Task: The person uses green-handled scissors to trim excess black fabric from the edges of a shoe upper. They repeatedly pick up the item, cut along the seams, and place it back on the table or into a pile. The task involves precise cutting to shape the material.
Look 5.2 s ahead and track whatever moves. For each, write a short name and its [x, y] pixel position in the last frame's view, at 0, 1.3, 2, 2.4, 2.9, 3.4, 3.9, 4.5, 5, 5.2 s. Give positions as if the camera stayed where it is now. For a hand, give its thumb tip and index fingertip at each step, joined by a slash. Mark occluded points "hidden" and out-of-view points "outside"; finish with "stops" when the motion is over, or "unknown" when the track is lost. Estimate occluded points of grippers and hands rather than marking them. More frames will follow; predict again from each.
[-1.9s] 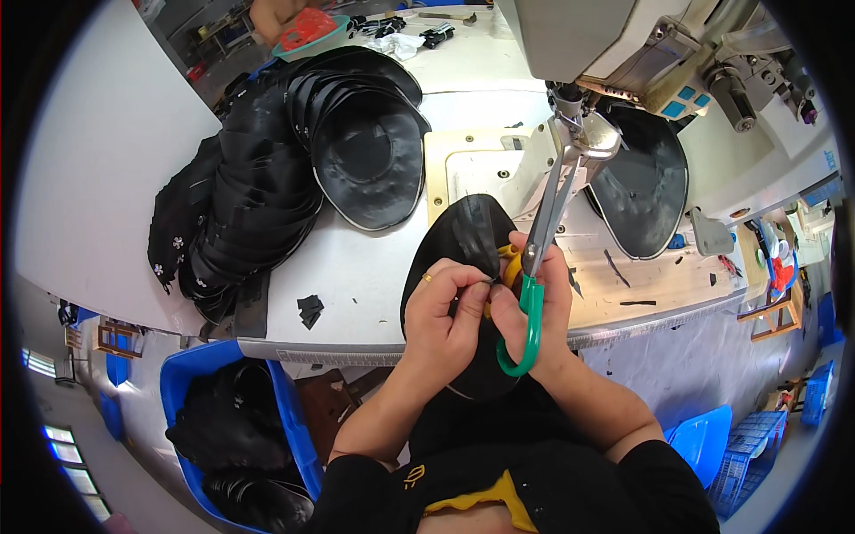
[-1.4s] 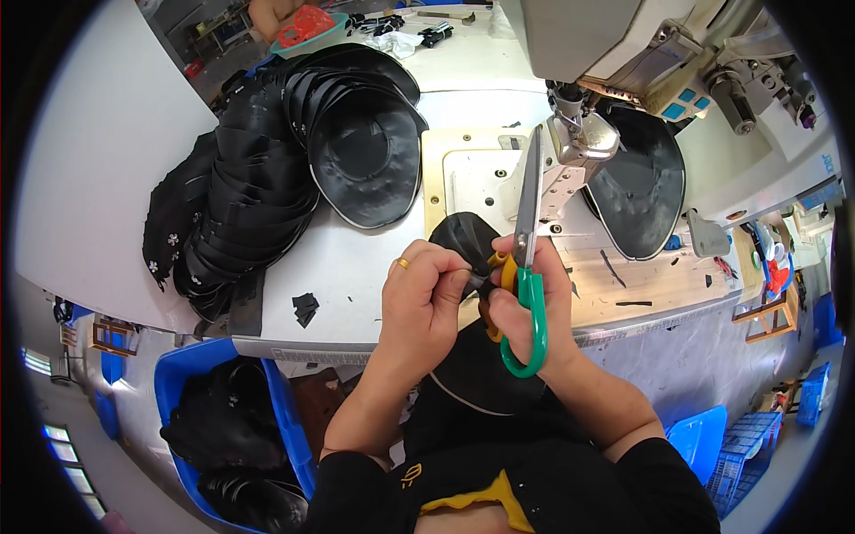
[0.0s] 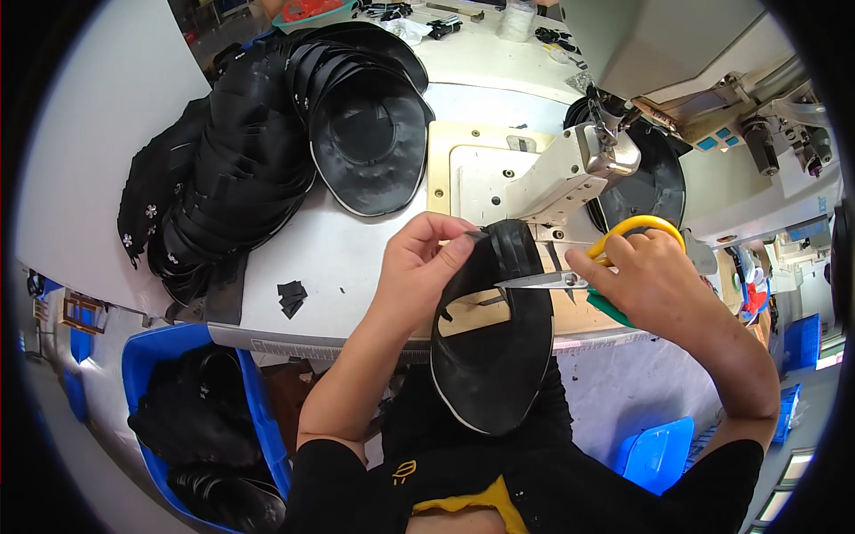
green and yellow handled scissors: [577, 279] [561, 286] [570, 295] [566, 308] [570, 322] [560, 333] [560, 307] [539, 322] [541, 327] [536, 323]
black shoe upper: [494, 340] [489, 339] [504, 332] [508, 338] [506, 347] [514, 350] [510, 342] [498, 342] [506, 346] [509, 344]
left hand: [467, 240]/[466, 234] [408, 257]/[402, 221] [442, 295]/[446, 276] [462, 324]/[462, 294] [486, 357]/[474, 339] [489, 354]/[479, 339] [491, 344]/[474, 319] [462, 335]/[439, 308] [487, 356]/[467, 329] [490, 354]/[475, 331]
right hand: [603, 283]/[584, 252] [578, 303]/[567, 264] [582, 313]/[577, 267] [581, 318]/[569, 282] [592, 324]/[571, 291] [568, 352]/[558, 303] [558, 338]/[560, 281] [542, 361]/[541, 298] [551, 365]/[542, 304] [543, 357]/[537, 297]

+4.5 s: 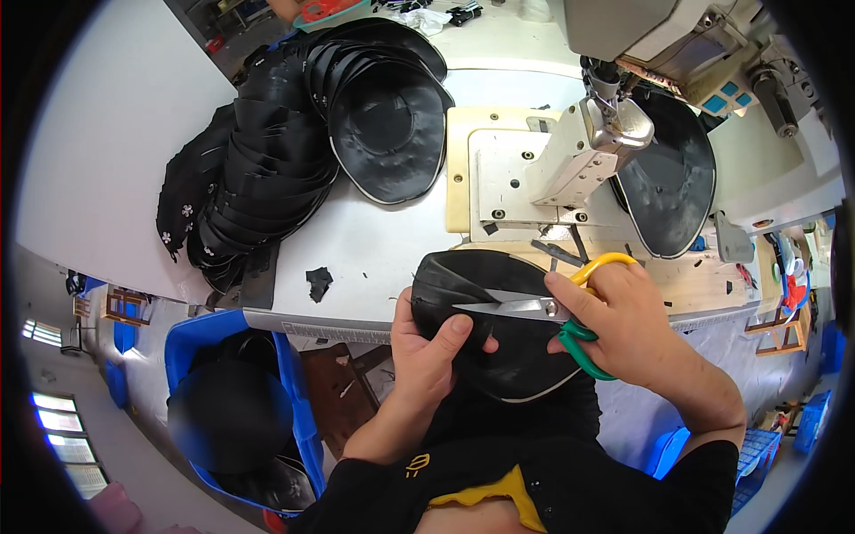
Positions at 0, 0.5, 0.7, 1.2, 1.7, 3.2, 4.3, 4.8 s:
green and yellow handled scissors: [553, 308] [554, 313] [548, 309] [550, 294] [707, 304] [694, 205] [693, 290] [609, 327]
black shoe upper: [501, 327] [513, 332] [517, 330] [504, 327] [661, 314] [658, 170] [665, 177] [665, 177]
black shoe upper: [387, 133] [387, 133] [387, 133] [387, 133] [387, 133] [387, 133] [395, 171] [428, 265]
left hand: [467, 320]/[448, 292] [498, 342]/[478, 314] [501, 339]/[487, 316] [465, 311]/[448, 282] [689, 286]/[701, 259] [600, 265]/[627, 232] [373, 216]/[357, 192] [377, 241]/[348, 202]
right hand: [556, 349]/[553, 283] [564, 354]/[554, 289] [556, 345]/[548, 281] [557, 337]/[552, 269] [674, 332]/[691, 271] [677, 204]/[703, 195] [667, 287]/[700, 260] [590, 334]/[615, 302]

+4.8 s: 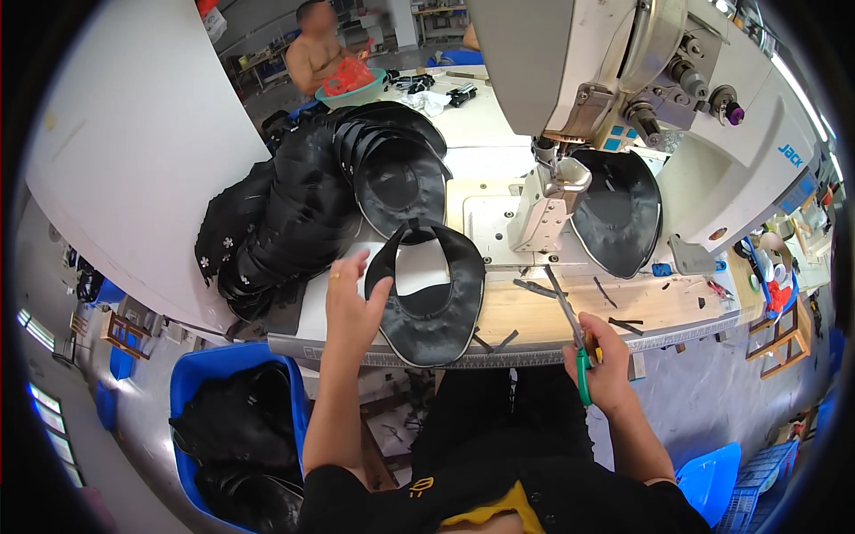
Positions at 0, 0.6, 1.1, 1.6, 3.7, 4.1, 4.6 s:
green and yellow handled scissors: [580, 340] [553, 320] [486, 303] [493, 280] [534, 301] [540, 298] [663, 274]
black shoe upper: [427, 300] [458, 353] [467, 360] [476, 330] [466, 326] [470, 331] [583, 303]
left hand: [388, 282]/[366, 249] [446, 275]/[457, 255] [457, 330]/[461, 330] [483, 353]/[477, 327] [456, 325]/[457, 311] [452, 323]/[449, 308] [530, 347]/[522, 301]
right hand: [565, 350]/[581, 318] [521, 338]/[548, 285] [485, 318]/[474, 276] [486, 309]/[476, 269] [511, 319]/[525, 275] [517, 317]/[533, 273] [641, 278]/[661, 238]

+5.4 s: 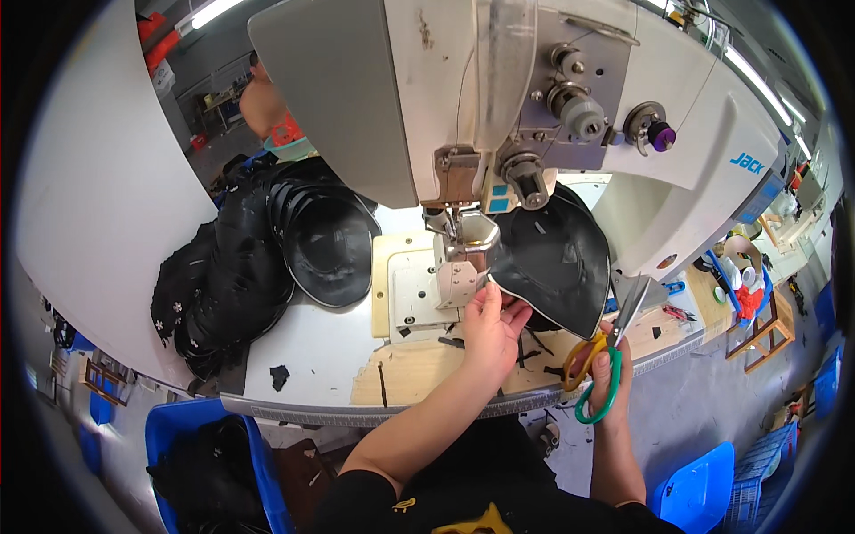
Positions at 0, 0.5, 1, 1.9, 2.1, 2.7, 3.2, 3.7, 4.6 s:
green and yellow handled scissors: [609, 343] [564, 336] [605, 318] [613, 342] [592, 336] [510, 364] [572, 288] [471, 363] [448, 338]
black shoe upper: [329, 250] [329, 250] [329, 250] [328, 261] [315, 272] [415, 397] [413, 411] stops
left hand: [493, 286]/[497, 281] [525, 322]/[504, 289] [492, 327]/[493, 303] [286, 225]/[284, 218] [281, 254]/[278, 243] [365, 345]/[365, 336] [366, 353]/[366, 341] [416, 360]/[424, 334] [413, 413]/[413, 398]
right hand: [596, 352]/[606, 321] [545, 331]/[569, 304] [584, 314]/[612, 295] [595, 333]/[624, 313] [572, 336]/[608, 306] [483, 366]/[516, 324] [568, 299]/[586, 263] [449, 385]/[469, 330] [440, 363]/[432, 323]

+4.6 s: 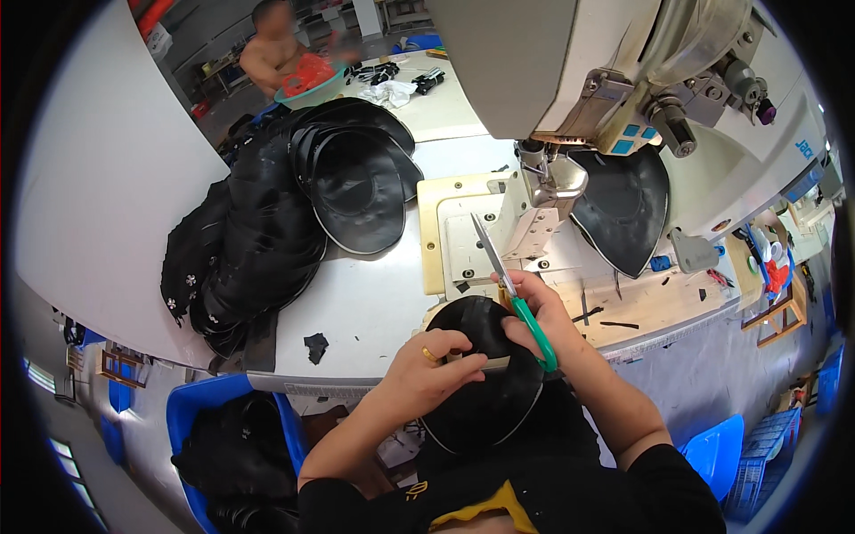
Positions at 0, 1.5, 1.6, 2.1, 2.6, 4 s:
green and yellow handled scissors: [513, 294] [493, 319] [495, 316] [498, 315] [506, 305] [523, 316]
black shoe upper: [481, 374] [477, 373] [479, 374] [470, 362] [477, 360] [503, 377]
left hand: [478, 380]/[482, 364] [459, 351]/[461, 335] [461, 351]/[460, 337] [461, 334]/[466, 328] [479, 339]/[488, 324] [492, 319]/[494, 313]
right hand: [503, 322]/[495, 277] [471, 344]/[487, 295] [472, 343]/[489, 295] [468, 338]/[486, 293] [479, 333]/[496, 282] [503, 330]/[509, 294]

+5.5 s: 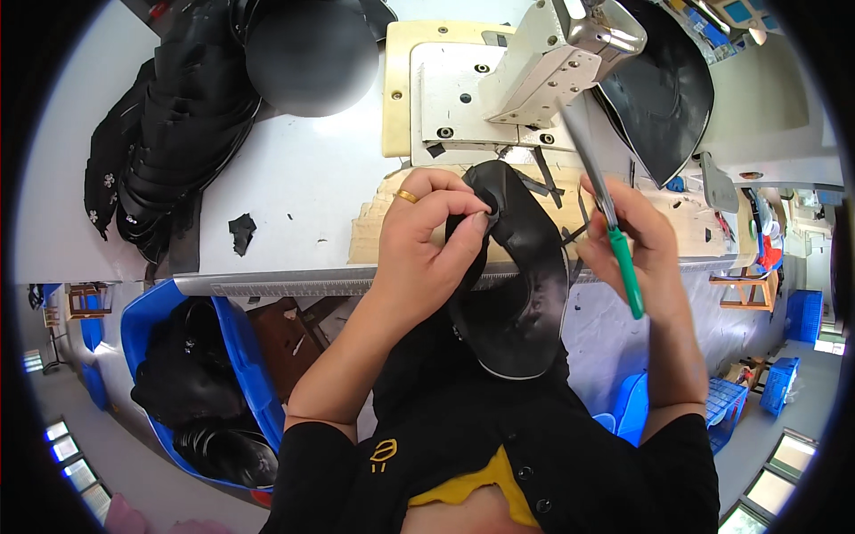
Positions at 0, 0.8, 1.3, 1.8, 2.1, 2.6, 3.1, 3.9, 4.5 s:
green and yellow handled scissors: [611, 220] [585, 203] [589, 201] [588, 219] [590, 219] [560, 253] [523, 299] [527, 173] [551, 215]
black shoe upper: [514, 274] [503, 280] [497, 284] [497, 284] [497, 284] [502, 320] [446, 366] [376, 258] [413, 254]
small black fabric scrap: [490, 215] [450, 186] [424, 168] [242, 232] hidden hidden hidden hidden hidden
left hand: [482, 220]/[479, 212] [497, 225]/[493, 221] [409, 171]/[414, 167] [242, 260]/[235, 244] [453, 250]/[438, 188] [477, 345]/[475, 299] [440, 335]/[423, 234] [376, 240]/[389, 203] [416, 258]/[435, 217]
right hand: [579, 244]/[581, 187] [621, 199]/[589, 176] [625, 209]/[593, 175] [618, 233]/[591, 197] [593, 258]/[586, 200] [526, 291]/[550, 223] [492, 337]/[491, 247] [529, 208]/[511, 127] [572, 229]/[548, 177]

